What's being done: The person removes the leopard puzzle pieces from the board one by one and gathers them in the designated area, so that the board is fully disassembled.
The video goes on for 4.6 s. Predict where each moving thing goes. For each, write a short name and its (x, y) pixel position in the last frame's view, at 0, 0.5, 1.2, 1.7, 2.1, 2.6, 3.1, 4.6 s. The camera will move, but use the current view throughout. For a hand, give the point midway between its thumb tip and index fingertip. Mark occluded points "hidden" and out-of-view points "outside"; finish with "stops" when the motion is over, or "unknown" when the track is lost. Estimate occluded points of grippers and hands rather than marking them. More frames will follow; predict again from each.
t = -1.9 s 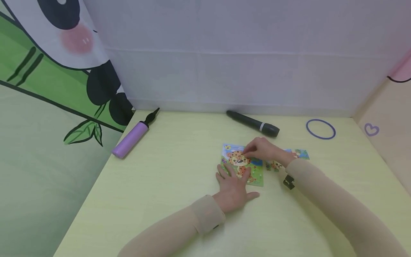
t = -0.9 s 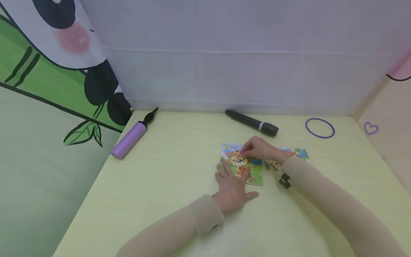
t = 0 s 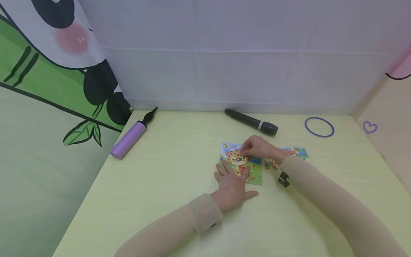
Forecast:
leopard face puzzle piece: (241, 161) (241, 160) (241, 156) (247, 154) (257, 152) (274, 159) (286, 164) (284, 167)
right hand: (234, 154) (234, 153) (235, 148) (242, 145) (252, 145) (268, 151) (280, 155) (275, 153)

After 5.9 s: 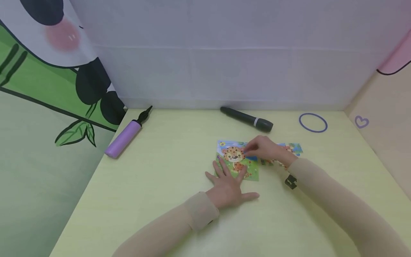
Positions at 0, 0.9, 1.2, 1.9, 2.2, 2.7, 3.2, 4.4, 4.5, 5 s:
blue and green puzzle edge piece: (252, 160) (252, 160) (252, 160) (251, 160) (252, 160) (251, 160) (251, 159) (283, 158) (286, 158) (298, 162)
right hand: (238, 154) (238, 155) (238, 154) (239, 153) (239, 154) (240, 154) (238, 153) (270, 151) (274, 152) (284, 155)

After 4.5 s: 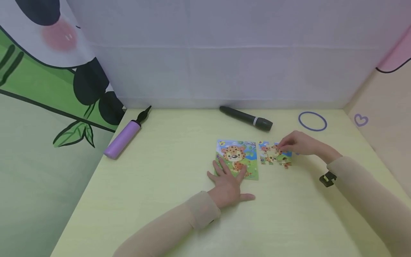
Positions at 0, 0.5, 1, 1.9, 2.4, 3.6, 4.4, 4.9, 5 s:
blue and green puzzle edge piece: (285, 156) (297, 159) (303, 162) (301, 161) (302, 167) stops
right hand: (272, 149) (283, 153) (290, 155) (289, 151) (280, 148) (240, 154) (223, 157) (220, 159) (219, 159)

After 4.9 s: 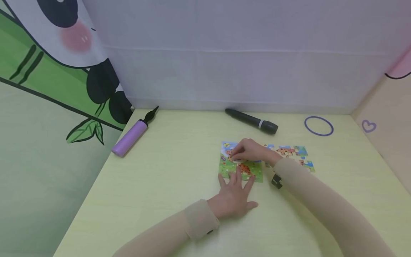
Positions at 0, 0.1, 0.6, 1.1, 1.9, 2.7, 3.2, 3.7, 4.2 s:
green grass puzzle corner piece: (227, 169) (227, 169) (227, 169) (227, 169) (228, 169) (245, 159) (265, 167) (275, 174) (275, 175)
right hand: (226, 158) (225, 158) (224, 160) (224, 160) (223, 160) (240, 149) (259, 157) (268, 164) (267, 165)

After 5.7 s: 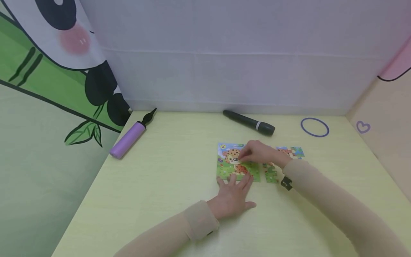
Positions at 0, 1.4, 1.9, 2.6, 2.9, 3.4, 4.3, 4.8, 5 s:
leopard body puzzle piece: (240, 171) (240, 171) (239, 171) (240, 167) (244, 163) (269, 166) (291, 176) stops
right hand: (233, 161) (227, 165) (227, 164) (227, 161) (234, 155) (256, 160) (277, 171) (275, 167) (270, 166)

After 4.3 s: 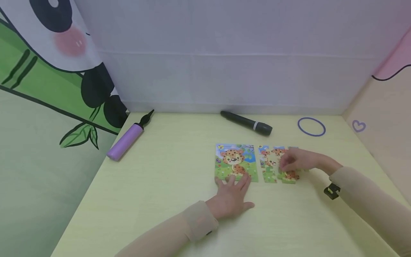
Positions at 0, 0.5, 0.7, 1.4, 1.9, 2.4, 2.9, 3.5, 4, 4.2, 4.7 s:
green corner piece with leopard tail: (252, 173) (252, 173) (252, 173) (252, 173) (252, 174) (251, 173) (257, 164) (294, 171) (305, 177) stops
right hand: (275, 170) (273, 167) (268, 165) (244, 163) (241, 164) (242, 163) (250, 154) (285, 164) (295, 168) (295, 169) (296, 156)

